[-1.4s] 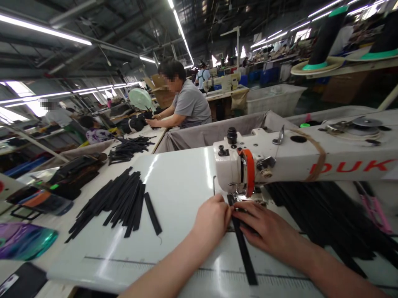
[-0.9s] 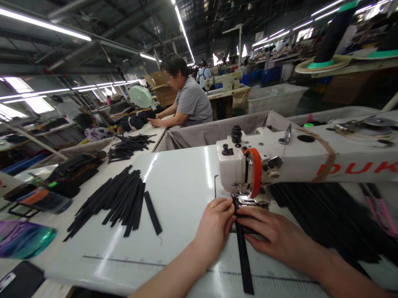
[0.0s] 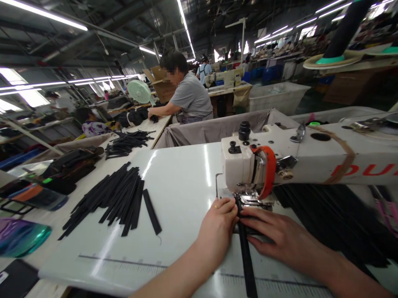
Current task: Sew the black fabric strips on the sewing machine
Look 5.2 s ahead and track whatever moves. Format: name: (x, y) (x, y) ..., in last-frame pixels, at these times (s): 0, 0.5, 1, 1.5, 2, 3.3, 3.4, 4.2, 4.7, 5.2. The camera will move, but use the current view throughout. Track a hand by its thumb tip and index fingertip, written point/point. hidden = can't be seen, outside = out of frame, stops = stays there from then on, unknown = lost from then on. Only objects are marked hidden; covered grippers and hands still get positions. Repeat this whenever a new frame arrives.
black fabric strip: (245, 248) (247, 241) (242, 219) (239, 204) (238, 201) (164, 199) stops
black fabric strip: hidden hidden hidden hidden hidden (262, 247) (256, 244) (249, 248) (249, 244) (248, 238)
left hand: (241, 214)/(246, 216) (240, 211)/(245, 208) (240, 213)/(243, 208) (239, 213)/(245, 211) (239, 213)/(247, 216) (266, 222)/(258, 212) (252, 211)/(244, 208) (235, 210)/(242, 207) (243, 214)/(240, 204) (235, 207)/(240, 209)
right hand: (252, 233)/(239, 221) (254, 229)/(240, 217) (256, 240)/(250, 243) (252, 221)/(241, 211) (249, 219)/(241, 208) (273, 254)/(259, 243) (269, 254)/(247, 240) (268, 248)/(242, 236) (268, 249)/(241, 236) (267, 244)/(240, 229)

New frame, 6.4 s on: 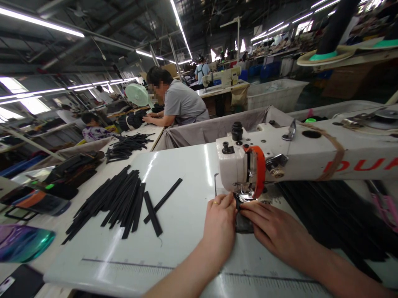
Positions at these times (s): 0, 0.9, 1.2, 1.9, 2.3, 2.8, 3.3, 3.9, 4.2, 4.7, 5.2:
black fabric strip: (238, 203) (238, 202) (236, 201) (240, 237) (243, 233) (243, 229) (242, 218) (236, 201) (237, 200) (237, 199) (217, 178)
left hand: (238, 207)/(242, 205) (236, 207)/(240, 207) (229, 189)/(233, 190) (234, 217)/(243, 210) (236, 213)/(241, 204) (236, 210)/(242, 204) (235, 210)/(242, 205) (237, 212)/(243, 205) (236, 211)/(242, 201) (236, 211)/(243, 204) (233, 193)/(236, 194)
right hand: (256, 222)/(241, 215) (255, 222)/(241, 213) (256, 222)/(241, 214) (249, 235)/(238, 218) (251, 226)/(239, 213) (252, 226)/(238, 212) (253, 236)/(248, 238) (250, 218)/(240, 207) (249, 218)/(238, 205) (250, 217)/(240, 206) (299, 192)/(299, 189)

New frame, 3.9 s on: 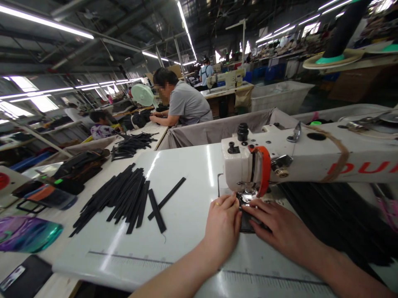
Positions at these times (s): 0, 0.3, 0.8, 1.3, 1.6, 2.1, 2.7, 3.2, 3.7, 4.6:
black fabric strip: (239, 201) (240, 200) (240, 199) (221, 178) (185, 186) (183, 193) stops
black fabric strip: hidden hidden hidden (301, 211) (307, 212) (253, 245) (251, 245) (250, 245) (250, 241) (249, 238)
left hand: (239, 211)/(246, 205) (238, 210)/(245, 201) (238, 211)/(246, 204) (236, 194)/(239, 194) (198, 198)/(201, 197) (238, 208)/(235, 196) (240, 208)/(243, 210) (239, 208)/(243, 208) stops
right hand: (253, 218)/(243, 207) (252, 218)/(241, 205) (253, 217)/(243, 206) (302, 194)/(303, 191) (300, 199)/(299, 198) (263, 229)/(239, 226) (264, 231)/(241, 220) (261, 230)/(240, 219) (258, 228)/(240, 217) (254, 224)/(239, 214)

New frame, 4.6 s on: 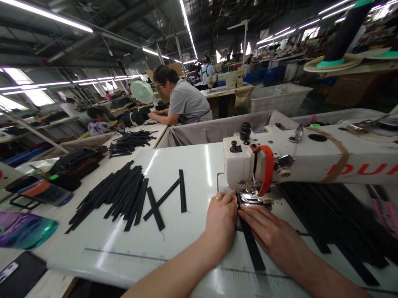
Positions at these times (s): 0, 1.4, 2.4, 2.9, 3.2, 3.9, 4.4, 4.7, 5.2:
black fabric strip: (183, 191) (183, 191) (183, 191) (155, 184) hidden hidden hidden hidden hidden
black fabric strip: (248, 236) (239, 200) (239, 200) (238, 199) (238, 199) (213, 195) (242, 231) (244, 229) (244, 227)
black fabric strip: (155, 209) (155, 209) (155, 209) (139, 186) hidden hidden hidden hidden hidden
pile of black fabric strips: (116, 193) (116, 193) (116, 193) (109, 190) (102, 194) (106, 192) stops
left hand: (238, 204)/(241, 209) (238, 204)/(242, 204) (240, 203)/(244, 203) (160, 193)/(165, 184) (127, 185)/(135, 179) (217, 193)/(216, 199) (236, 210)/(241, 205) (238, 207)/(242, 205) (238, 206)/(242, 206)

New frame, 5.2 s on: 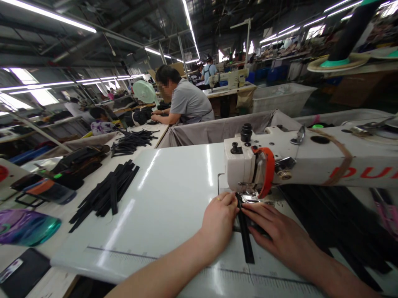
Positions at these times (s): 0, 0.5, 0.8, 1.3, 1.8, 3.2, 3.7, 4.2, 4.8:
black fabric strip: (244, 229) (243, 222) (242, 212) (239, 200) (239, 199) (213, 211) (238, 224) (244, 226) (252, 230)
left hand: (239, 208)/(242, 208) (238, 208)/(244, 209) (240, 210)/(244, 207) (239, 209)/(245, 208) (239, 207)/(244, 207) (223, 215)/(222, 219) unknown
right hand: (252, 225)/(241, 212) (255, 232)/(245, 230) (254, 232)/(245, 230) (250, 218)/(242, 206) (251, 218)/(243, 205) (242, 243)/(242, 222) (257, 223)/(263, 240) (261, 221)/(269, 244) (274, 220)/(283, 250)

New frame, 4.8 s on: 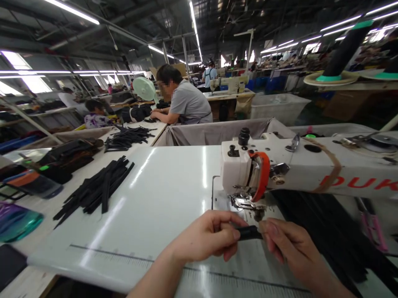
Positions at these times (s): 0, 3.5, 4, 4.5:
black fabric strip: (244, 233) (113, 196) stops
black fabric strip: hidden (303, 229) (234, 255) (239, 243)
left hand: (247, 231)/(249, 233) (157, 182)/(158, 180) (243, 237)/(239, 234) (223, 207)/(226, 205)
right hand: (265, 224)/(272, 254) (312, 215)/(301, 211) unknown

